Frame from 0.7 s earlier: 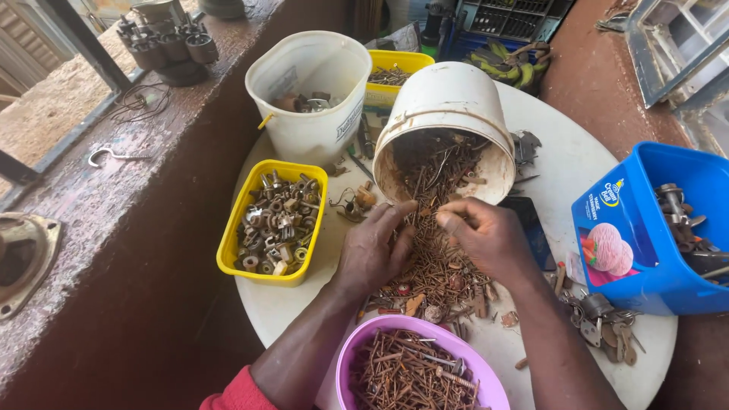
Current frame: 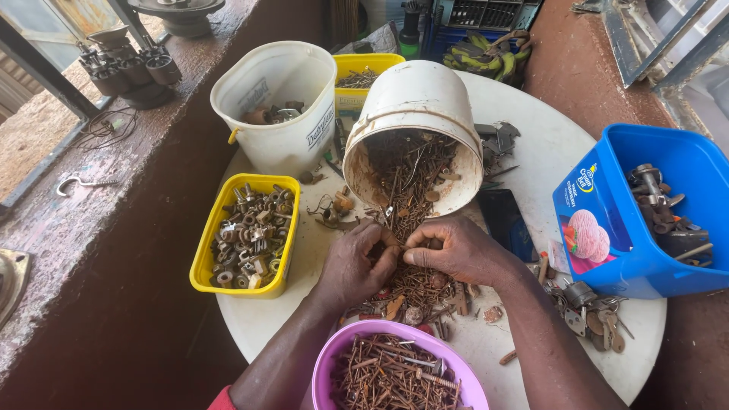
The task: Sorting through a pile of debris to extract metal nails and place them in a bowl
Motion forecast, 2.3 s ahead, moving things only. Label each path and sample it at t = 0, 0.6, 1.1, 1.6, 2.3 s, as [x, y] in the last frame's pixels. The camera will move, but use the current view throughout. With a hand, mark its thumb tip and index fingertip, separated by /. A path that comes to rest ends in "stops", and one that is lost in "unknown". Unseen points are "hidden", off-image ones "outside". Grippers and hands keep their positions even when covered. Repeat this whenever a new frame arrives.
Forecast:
small thin rusty metal piece: [403, 247] [393, 233] hidden hidden hidden
left hand: [396, 246]/[396, 244] [387, 231]/[389, 225] [263, 208]/[273, 202] [289, 237]/[314, 225] [379, 249]/[381, 251]
right hand: [408, 258]/[404, 253] [410, 232]/[406, 229] [398, 273]/[403, 229] [425, 241]/[410, 241] [420, 249]/[409, 236]

